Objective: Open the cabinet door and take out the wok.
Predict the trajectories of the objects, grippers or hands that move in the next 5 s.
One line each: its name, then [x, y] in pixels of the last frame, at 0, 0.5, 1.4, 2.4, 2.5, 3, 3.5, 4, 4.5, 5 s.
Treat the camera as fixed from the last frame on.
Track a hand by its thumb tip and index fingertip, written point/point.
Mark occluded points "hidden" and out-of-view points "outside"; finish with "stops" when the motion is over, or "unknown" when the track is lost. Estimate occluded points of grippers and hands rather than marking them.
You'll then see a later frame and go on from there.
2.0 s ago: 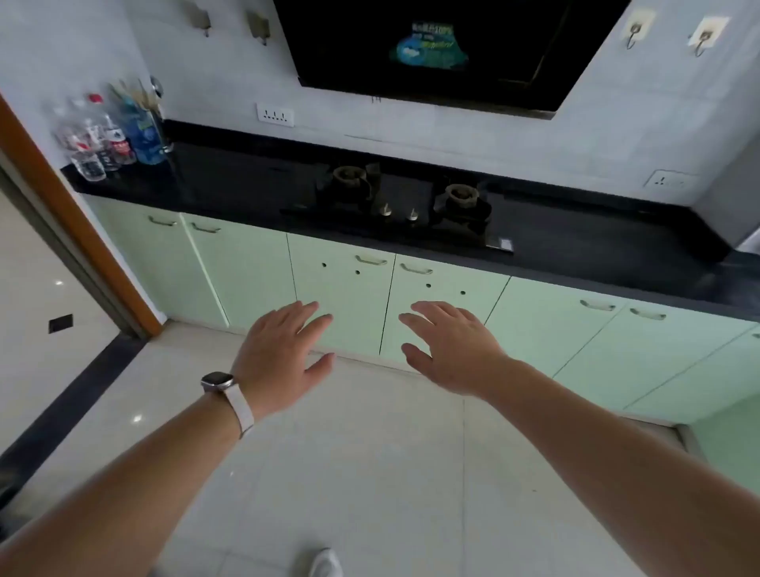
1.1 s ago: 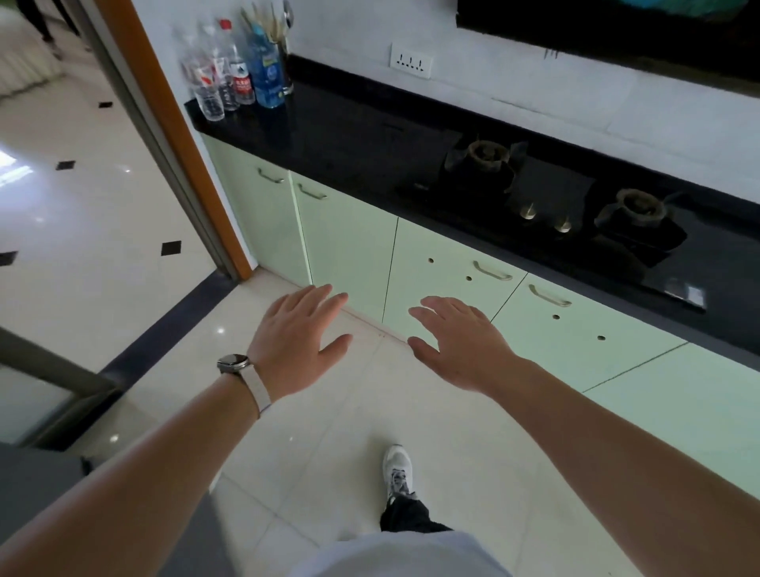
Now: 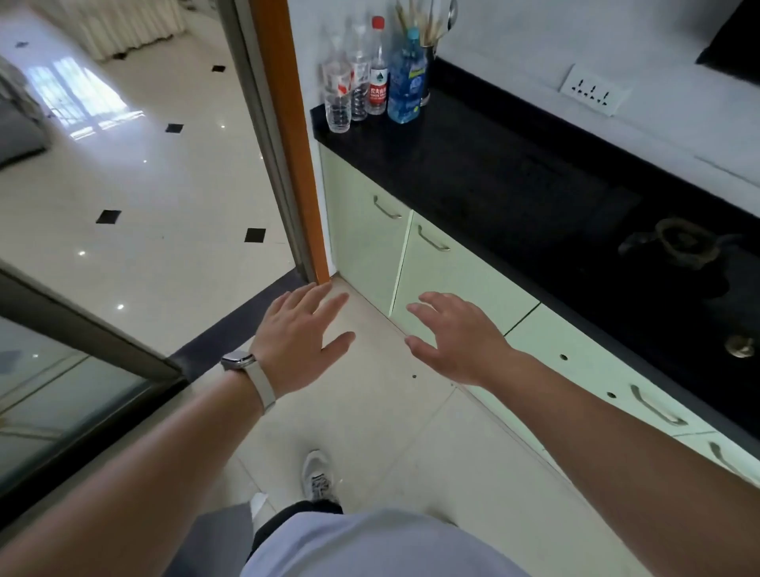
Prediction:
light green cabinet door: [363, 226] [363, 226] [363, 226] [362, 208] [359, 212] [351, 229] [325, 235] [292, 230] [270, 226] [268, 225]
left hand: [352, 331]/[343, 292] [298, 270]/[300, 240] [362, 206]/[370, 192] [387, 231]/[396, 213] [383, 232]/[392, 215] [357, 238]/[363, 228] [315, 251]/[315, 226] [280, 245]/[276, 217] [231, 206]/[233, 195] [228, 203]/[224, 182]
right hand: [409, 335]/[411, 304] [358, 283]/[369, 260] [391, 213]/[401, 200] [397, 224]/[405, 200] [396, 223]/[404, 199] [365, 237]/[376, 214] [317, 243]/[331, 218] [272, 240]/[283, 213] [248, 226]/[246, 199] [257, 223]/[249, 199]

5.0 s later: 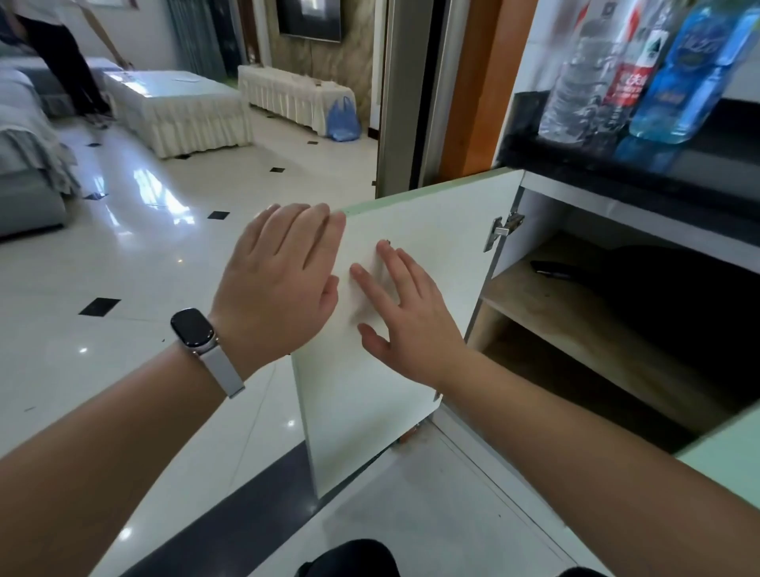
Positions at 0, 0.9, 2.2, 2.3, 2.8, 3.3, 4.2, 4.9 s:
light green cabinet door: [386, 331] [444, 286] stops
black wok with long handle: [677, 303] [677, 303] [668, 301] [664, 301] [663, 313] [660, 310] [645, 309] [630, 312]
left hand: [320, 265]/[321, 209] [567, 316]/[574, 282] [593, 317]/[572, 318] [589, 326]/[568, 326] [569, 364]/[548, 370] [603, 418]/[591, 418] [637, 412]/[623, 405] [658, 428]/[666, 417]
right hand: [363, 322]/[360, 266] [735, 258]/[713, 192] [754, 262]/[714, 212] [758, 262]/[718, 213] outside/[751, 196] [610, 414]/[614, 396] [622, 434]/[618, 425] [637, 449]/[628, 447]

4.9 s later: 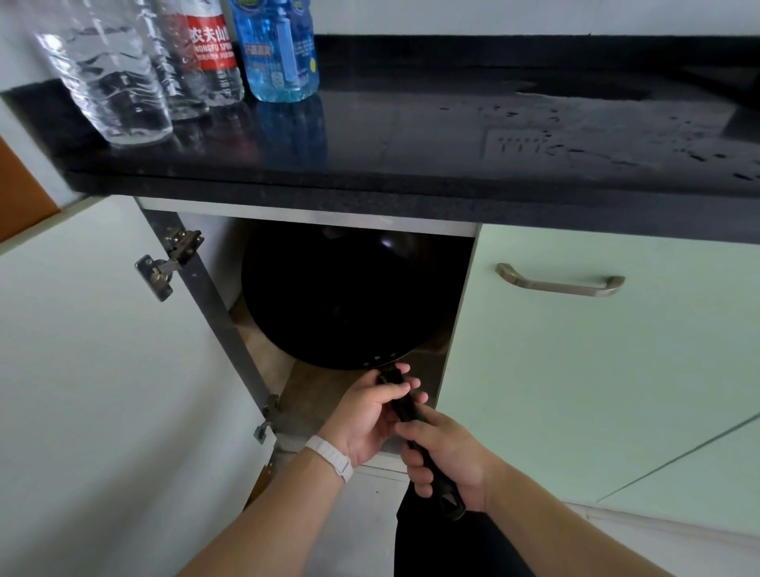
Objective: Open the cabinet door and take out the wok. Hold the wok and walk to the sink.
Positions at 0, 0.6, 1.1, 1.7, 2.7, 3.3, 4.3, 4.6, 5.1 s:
black wok with long handle: [347, 288] [322, 335] [303, 368] hidden hidden hidden hidden hidden hidden
left hand: [408, 389]/[412, 371] [420, 452]/[415, 432] outside/[479, 556] unknown
right hand: [394, 428]/[390, 427] [410, 512]/[408, 511] outside unknown

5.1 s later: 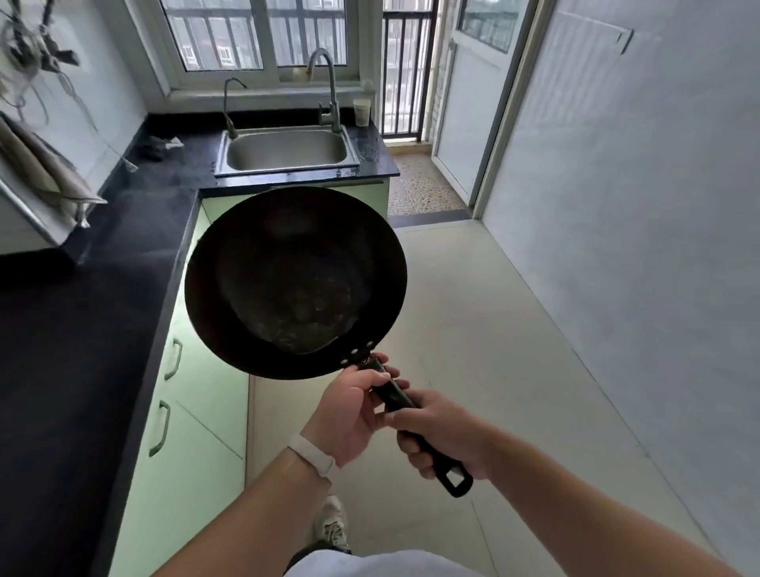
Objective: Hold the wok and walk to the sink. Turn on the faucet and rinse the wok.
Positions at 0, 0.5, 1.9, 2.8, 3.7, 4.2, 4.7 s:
black wok with long handle: [296, 283] [286, 197] [295, 104] [279, 99] [281, 110] [296, 117] [300, 121]
left hand: [386, 379]/[390, 360] [350, 269]/[353, 259] [336, 140]/[337, 135] [315, 126]/[315, 122] [296, 115]/[299, 115] [318, 108]/[318, 109] [321, 106]/[320, 111]
right hand: [384, 420]/[386, 417] [340, 288]/[344, 287] [334, 143]/[334, 145] [312, 124]/[313, 131] [330, 129]/[332, 130] [332, 131]/[335, 134] [336, 135]/[338, 137]

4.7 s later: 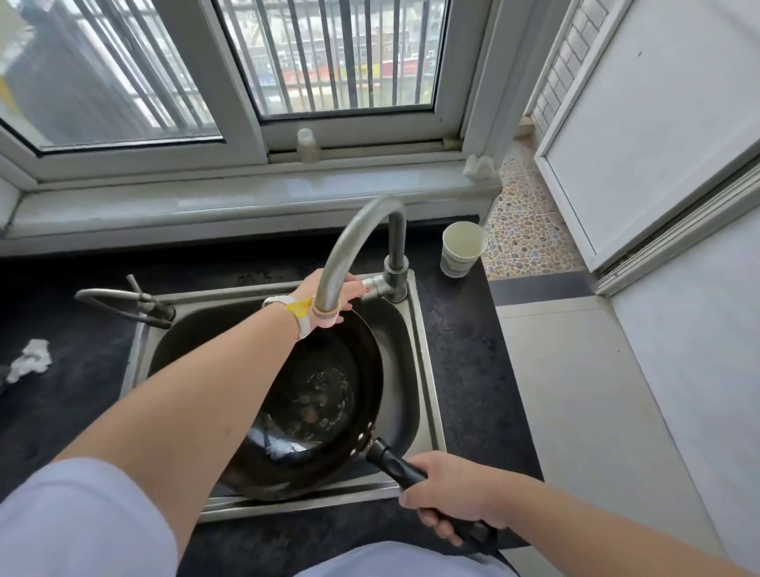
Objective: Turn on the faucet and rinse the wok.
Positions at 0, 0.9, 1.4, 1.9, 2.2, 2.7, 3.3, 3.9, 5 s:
black wok with long handle: [299, 401] [299, 400] [275, 408] [259, 409] [241, 402] [202, 398] [212, 406] [278, 413] [230, 393]
left hand: [363, 286]/[360, 287] [306, 314]/[309, 311] [336, 456]/[341, 466] [354, 456]/[363, 449] [359, 450]/[353, 438] [344, 450]/[334, 443] [357, 451]/[347, 447] [391, 461]/[384, 464] [369, 431]/[363, 422]
right hand: [401, 499]/[407, 492] [404, 495]/[409, 489] [380, 499]/[388, 492] [363, 503]/[363, 500] [358, 497]/[355, 489] [341, 495]/[340, 490] [353, 501]/[355, 498] [394, 514]/[393, 509] [379, 481]/[368, 465]

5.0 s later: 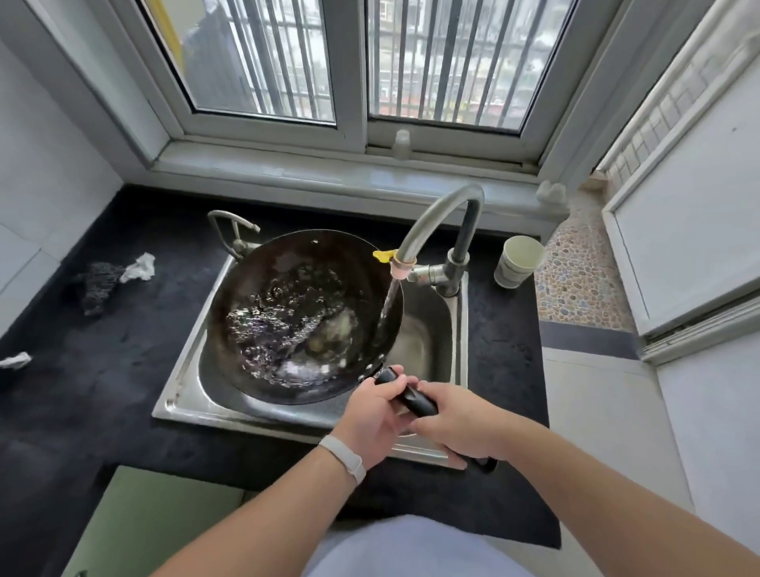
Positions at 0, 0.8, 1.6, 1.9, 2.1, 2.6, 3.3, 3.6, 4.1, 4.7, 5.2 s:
black wok with long handle: [305, 316] [327, 268] [334, 275] [337, 300] [339, 313] [359, 336] [313, 335] [296, 341] [289, 341] [286, 330] [294, 337]
left hand: [408, 382]/[406, 373] [424, 354]/[426, 340] [427, 364]/[431, 351] [430, 385]/[433, 373] [430, 394]/[433, 385] [445, 425]/[457, 426] [401, 406]/[403, 401] [376, 406]/[377, 404] [364, 400]/[367, 403] [351, 385]/[353, 391] [353, 396]/[355, 396]
right hand: [411, 421]/[402, 409] [423, 388]/[424, 373] [428, 396]/[433, 379] [429, 415]/[432, 390] [428, 424]/[433, 394] [446, 455]/[454, 417] [394, 448]/[392, 440] [369, 447]/[375, 451] [367, 437]/[367, 442] [353, 422]/[357, 431] [358, 429]/[357, 438]

